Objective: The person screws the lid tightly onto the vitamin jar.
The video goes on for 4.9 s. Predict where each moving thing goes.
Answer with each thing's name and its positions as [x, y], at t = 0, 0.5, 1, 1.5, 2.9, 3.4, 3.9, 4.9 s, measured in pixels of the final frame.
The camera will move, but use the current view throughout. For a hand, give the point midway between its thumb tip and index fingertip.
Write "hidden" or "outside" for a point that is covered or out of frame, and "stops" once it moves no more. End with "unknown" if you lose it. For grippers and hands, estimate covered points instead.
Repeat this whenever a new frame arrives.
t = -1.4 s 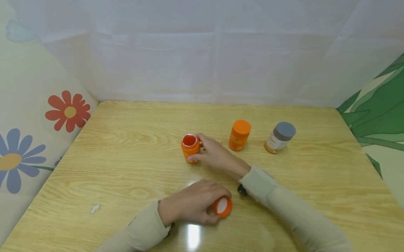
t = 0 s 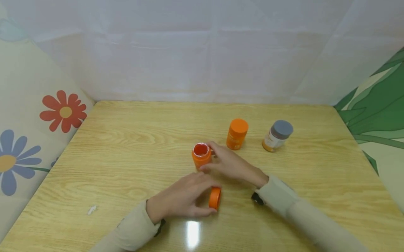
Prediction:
orange vitamin jar: [202, 157] [208, 160] [214, 164] [222, 167] [229, 176] [229, 181] [226, 184] [226, 188]
orange jar lid: [215, 198] [214, 195] [212, 194] [210, 189] [207, 180] [206, 179] [207, 179] [212, 180]
left hand: [220, 202] [219, 198] [217, 198] [213, 190] [211, 183] [210, 183] [213, 182] [218, 183]
right hand: [201, 158] [207, 161] [214, 166] [221, 171] [226, 180] [228, 185] [224, 188] [218, 189]

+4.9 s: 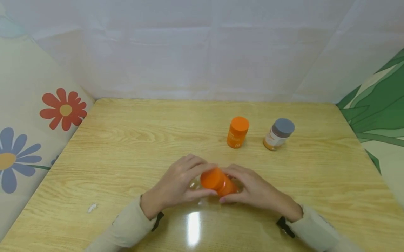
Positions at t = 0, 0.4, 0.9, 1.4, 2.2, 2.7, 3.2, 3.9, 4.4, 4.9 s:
orange vitamin jar: [227, 187] [227, 187] [227, 188] [225, 194] [226, 193] [226, 193] [225, 192] [225, 194] stops
orange jar lid: [212, 178] [212, 180] [214, 183] [216, 188] stops
left hand: [218, 182] [219, 184] [220, 186] [226, 194] [227, 193] [227, 194] [224, 187] [223, 194] [223, 189] [224, 196]

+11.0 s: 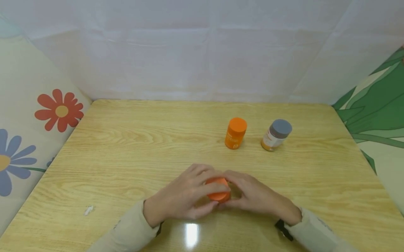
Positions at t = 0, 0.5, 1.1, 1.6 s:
orange vitamin jar: [225, 198] [226, 196] [225, 197] [219, 183]
orange jar lid: [217, 189] [216, 189] [218, 187] [215, 171]
left hand: [225, 199] [227, 193] [227, 197] [223, 179]
right hand: [216, 194] [218, 195] [216, 195] [219, 180]

